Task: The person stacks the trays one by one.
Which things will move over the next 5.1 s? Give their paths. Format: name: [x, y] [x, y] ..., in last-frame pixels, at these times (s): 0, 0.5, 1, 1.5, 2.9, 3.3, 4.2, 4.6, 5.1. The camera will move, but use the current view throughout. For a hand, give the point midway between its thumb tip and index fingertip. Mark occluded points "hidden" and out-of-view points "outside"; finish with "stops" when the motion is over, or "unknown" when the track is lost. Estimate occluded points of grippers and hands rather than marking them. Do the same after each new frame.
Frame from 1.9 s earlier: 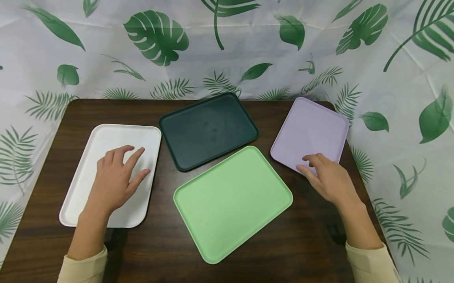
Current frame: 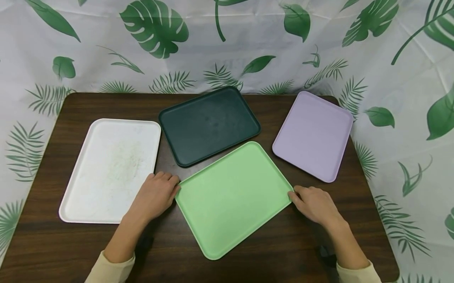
light green tray: [234, 199] [235, 199] [236, 202] [236, 207] [240, 215] stops
left hand: [180, 186] [179, 188] [178, 200] [176, 222] [195, 268] [197, 275] stops
right hand: [294, 196] [295, 195] [301, 190] [298, 181] [274, 163] [267, 162] [264, 161] stops

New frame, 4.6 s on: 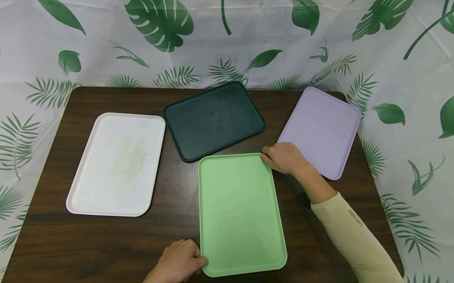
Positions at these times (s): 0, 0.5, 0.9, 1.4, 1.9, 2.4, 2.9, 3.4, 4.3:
left hand: [202, 268] [201, 269] [200, 269] [200, 259] [203, 220] [236, 178] [260, 154] [274, 146] [278, 145]
right hand: [268, 158] [267, 158] [267, 158] [270, 159] [294, 158] [329, 170] [343, 175] [345, 176] [339, 177]

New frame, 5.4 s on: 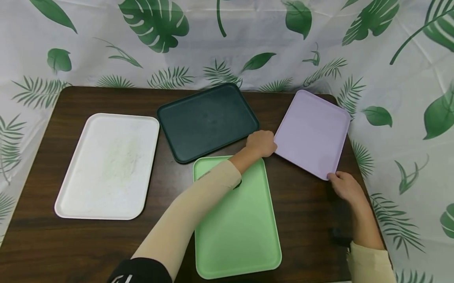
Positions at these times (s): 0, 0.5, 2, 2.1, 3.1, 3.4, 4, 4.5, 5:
lavender tray: [312, 134] [311, 133] [277, 129] [271, 129] [242, 148] [241, 153] [238, 174] [238, 187] [237, 203]
left hand: [272, 146] [271, 145] [233, 160] [228, 162] [206, 193] [203, 201] [200, 226] [200, 243] [200, 261]
right hand: [332, 178] [333, 177] [309, 175] [306, 175] [285, 190] [284, 198] [286, 222] [288, 236] [290, 252]

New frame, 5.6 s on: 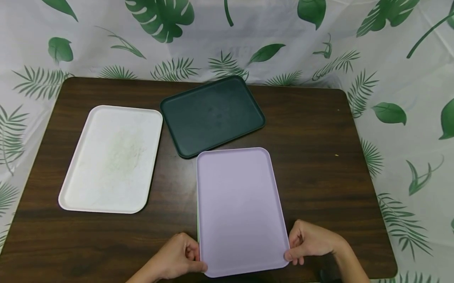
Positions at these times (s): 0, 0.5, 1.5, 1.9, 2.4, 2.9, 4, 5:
lavender tray: [240, 209] [239, 211] [238, 210] [238, 210] [239, 225] stops
left hand: [203, 269] [203, 268] [203, 261] [203, 261] [200, 257] [184, 210] [161, 114] [158, 109]
right hand: [293, 259] [292, 260] [289, 258] [289, 259] [290, 255] [289, 202] [277, 142] [263, 129]

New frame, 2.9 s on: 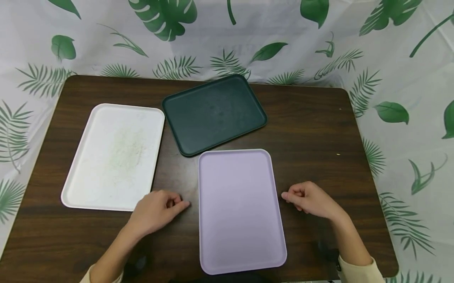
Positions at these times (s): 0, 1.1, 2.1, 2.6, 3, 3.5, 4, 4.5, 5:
dark green tray: [214, 115] [214, 115] [215, 117] [215, 116] [215, 116] [215, 113] [217, 114] [221, 124] [227, 139]
left hand: [186, 208] [163, 112] [160, 107] [160, 106] [161, 105] [158, 102] [158, 106] [162, 124] [166, 154]
right hand: [290, 201] [279, 141] [265, 128] [265, 127] [266, 127] [269, 126] [273, 124] [280, 125] [286, 130]

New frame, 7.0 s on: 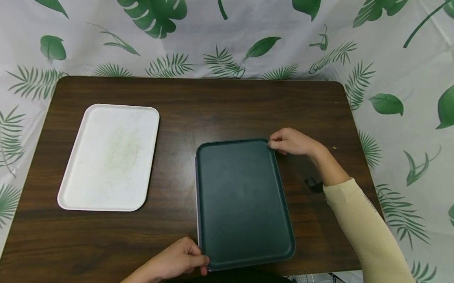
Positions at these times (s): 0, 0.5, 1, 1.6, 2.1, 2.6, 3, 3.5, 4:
left hand: [209, 268] [206, 272] [203, 273] [204, 271] [203, 270] [203, 268] [202, 260] [181, 235] [113, 208]
right hand: [277, 147] [276, 151] [274, 153] [273, 153] [272, 153] [271, 154] [266, 147] [264, 138] [239, 138]

